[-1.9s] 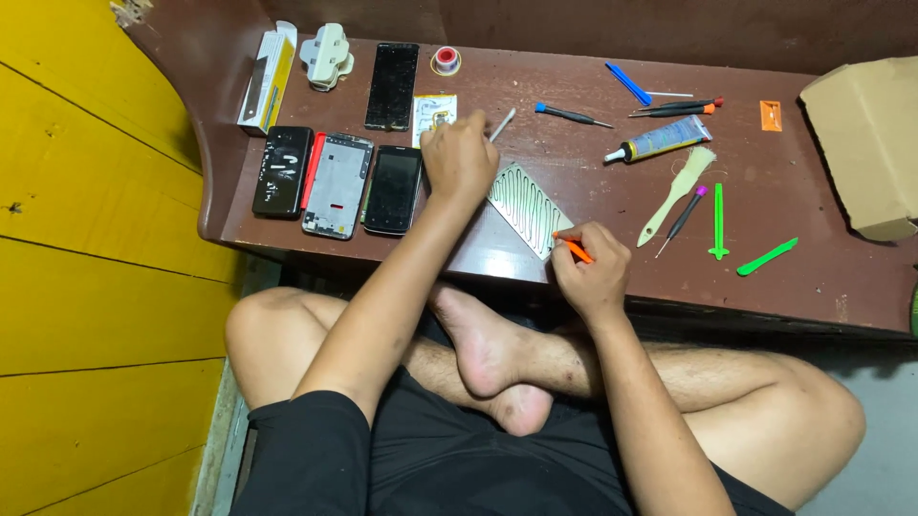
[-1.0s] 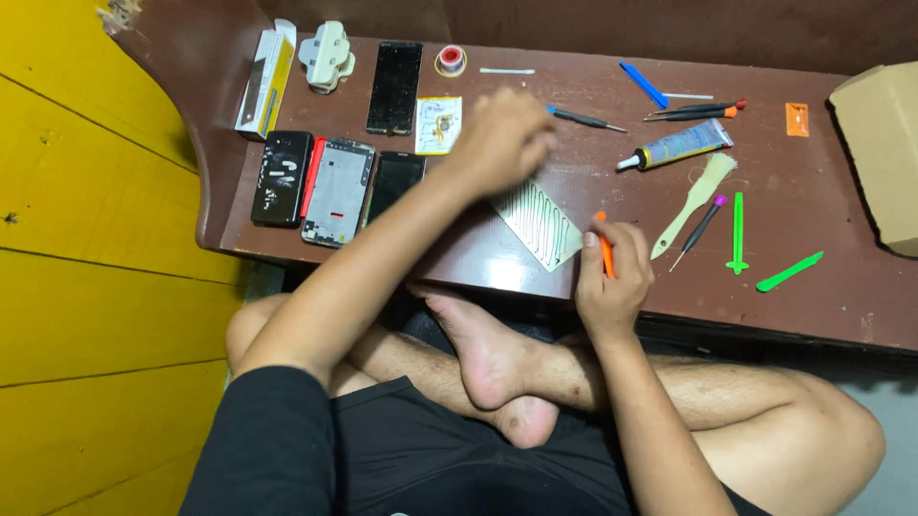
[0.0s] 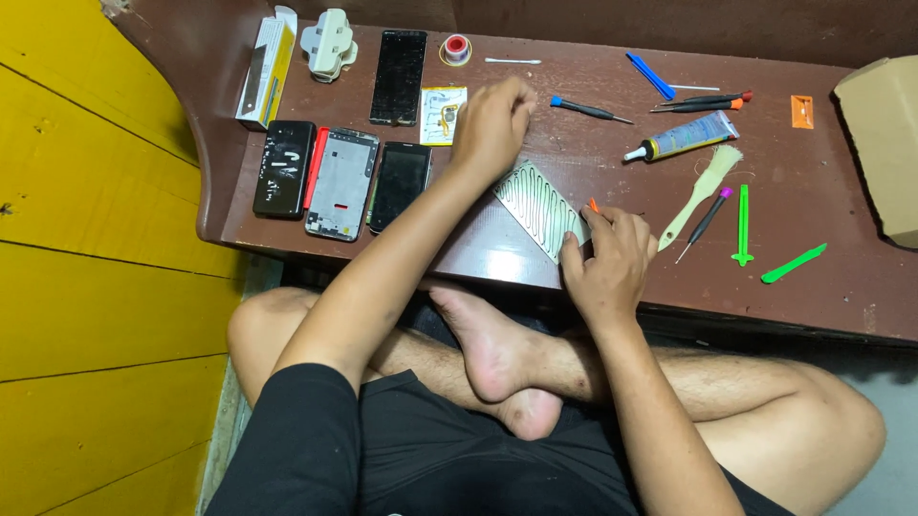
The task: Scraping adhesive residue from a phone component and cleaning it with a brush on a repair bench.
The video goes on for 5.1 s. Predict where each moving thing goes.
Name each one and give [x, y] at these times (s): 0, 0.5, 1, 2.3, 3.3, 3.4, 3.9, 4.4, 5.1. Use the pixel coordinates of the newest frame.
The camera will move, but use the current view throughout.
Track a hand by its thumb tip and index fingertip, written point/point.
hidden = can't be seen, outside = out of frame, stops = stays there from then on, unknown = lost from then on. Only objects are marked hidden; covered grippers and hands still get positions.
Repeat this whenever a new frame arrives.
silver phone panel with wavy lines: [541, 211] [547, 207] [544, 212] [555, 230] [548, 231] [540, 235] [516, 246] [512, 244] [478, 218]
orange pry tool: [594, 208] [594, 208] [594, 208] [594, 208] [598, 218] [621, 220] [727, 230] stops
cream brush: [700, 195] [700, 195] [700, 195] [707, 194] [592, 197] [584, 204] [748, 215] [675, 226] [604, 188]
left hand: [529, 108]/[528, 105] [519, 183]/[513, 168] [514, 156]/[508, 156] [533, 257]/[563, 201] [520, 222]/[552, 201] [522, 224]/[533, 223] [497, 256]/[512, 252] [492, 256]/[509, 258] [466, 224]/[472, 232]
right hand: [569, 235]/[584, 214] [571, 232]/[586, 213] [570, 238]/[586, 220] [660, 240]/[694, 230] [595, 228]/[612, 227] [593, 231]/[603, 232] [727, 244]/[743, 257] [689, 259]/[709, 250] [605, 179]/[611, 192]

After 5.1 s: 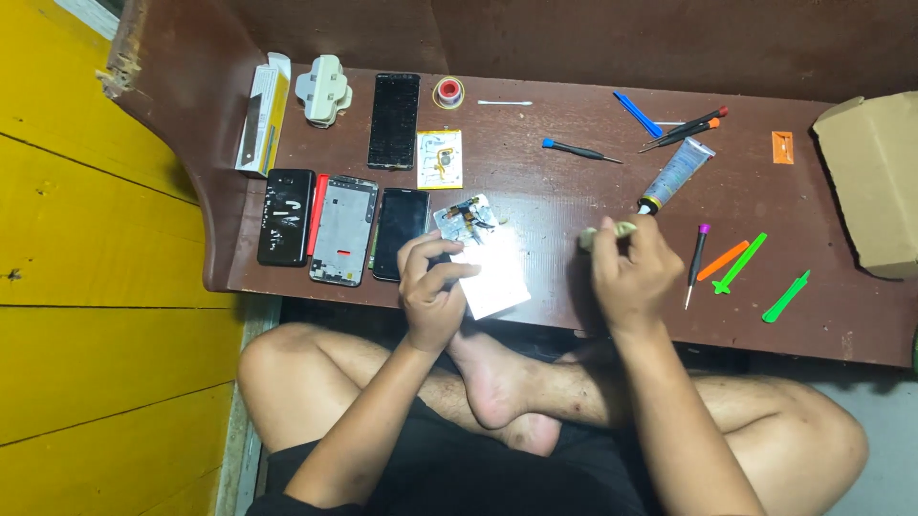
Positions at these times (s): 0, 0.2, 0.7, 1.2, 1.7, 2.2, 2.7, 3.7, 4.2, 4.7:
silver phone panel with wavy lines: [482, 257] [472, 252] [419, 223] [402, 212] [398, 213] [402, 217] [460, 244] [549, 267] [579, 245] [562, 245]
cream brush: [608, 234] [572, 214] [553, 180] [516, 183] [514, 172] [528, 184] [530, 135] [606, 207] [636, 204] [632, 228]
left hand: [470, 263]/[477, 273] [464, 258]/[468, 270] [420, 226]/[418, 240] [410, 221]/[400, 230] [407, 221]/[395, 229] [409, 224]/[397, 232] [459, 246]/[461, 260] [562, 258]/[568, 257] [565, 280]/[552, 227] [543, 261]/[539, 231]
right hand: [607, 218]/[613, 230] [590, 193]/[592, 207] [565, 167]/[569, 168] [530, 177]/[533, 180] [534, 164]/[532, 169] [548, 177]/[551, 179] [543, 113]/[548, 122] [616, 254]/[618, 247] [634, 249]/[637, 243] [689, 276]/[705, 268]

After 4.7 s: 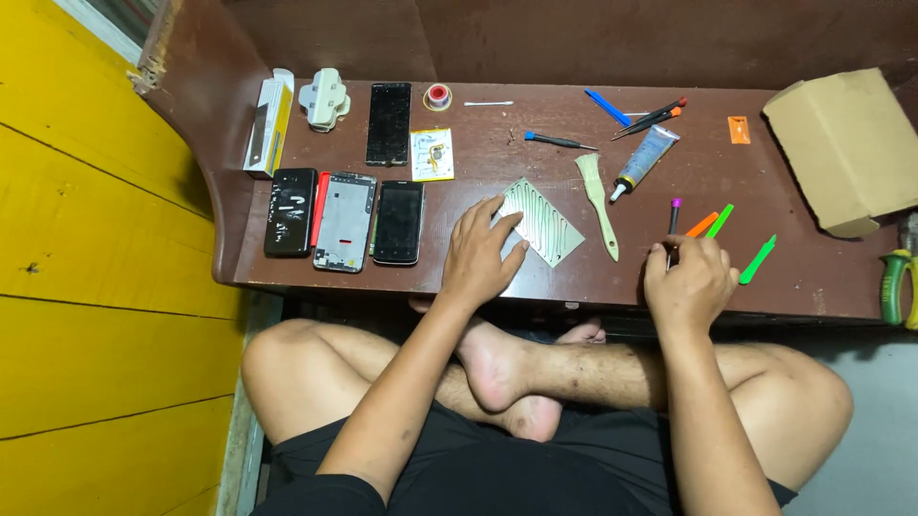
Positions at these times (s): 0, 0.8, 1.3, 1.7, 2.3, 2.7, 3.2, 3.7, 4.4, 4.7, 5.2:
orange pry tool: [701, 225] [701, 225] [701, 225] [699, 225] [619, 241] [579, 260] [575, 259] [576, 257] [572, 253] [567, 245] [583, 238]
left hand: [523, 242]/[518, 217] [534, 254]/[519, 214] [538, 258]/[520, 213] [538, 273]/[537, 230] [541, 276]/[550, 232] [542, 277]/[550, 242] [548, 252]/[545, 248] [548, 250]/[549, 235] stops
right hand: [657, 254]/[669, 244] [665, 235]/[675, 238] [729, 237]/[731, 232] [688, 223]/[701, 214] [625, 245]/[623, 234] [574, 259]/[578, 255] [572, 261]/[579, 259] [571, 259]/[579, 256] [569, 255]/[576, 253] [566, 252]/[577, 251] [583, 241]/[575, 232]

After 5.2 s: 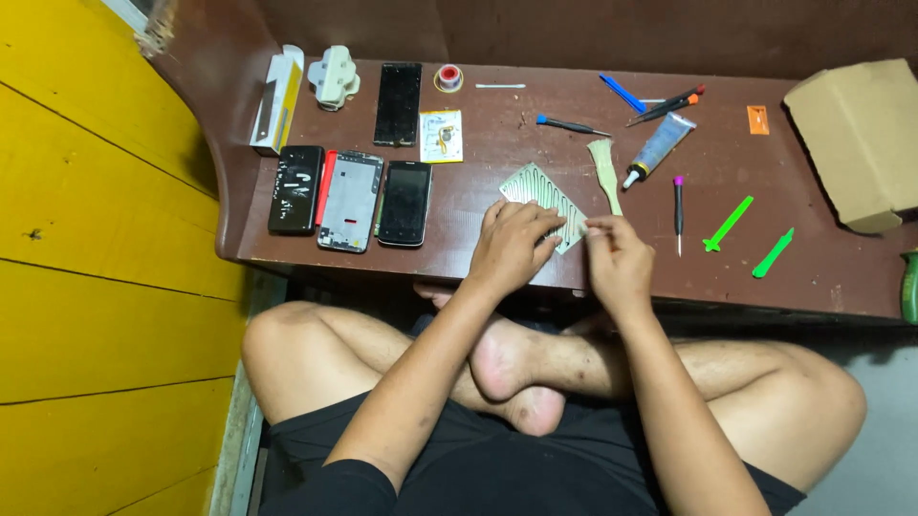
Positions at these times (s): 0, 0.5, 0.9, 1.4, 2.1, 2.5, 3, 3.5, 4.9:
orange pry tool: [594, 231] [612, 220] [609, 229] [608, 237] [592, 258] [593, 254] [595, 251] stops
right hand: [594, 235]/[586, 226] [598, 220]/[599, 213] [598, 237]/[597, 225] [597, 244]/[592, 238] [582, 252]/[580, 252] stops

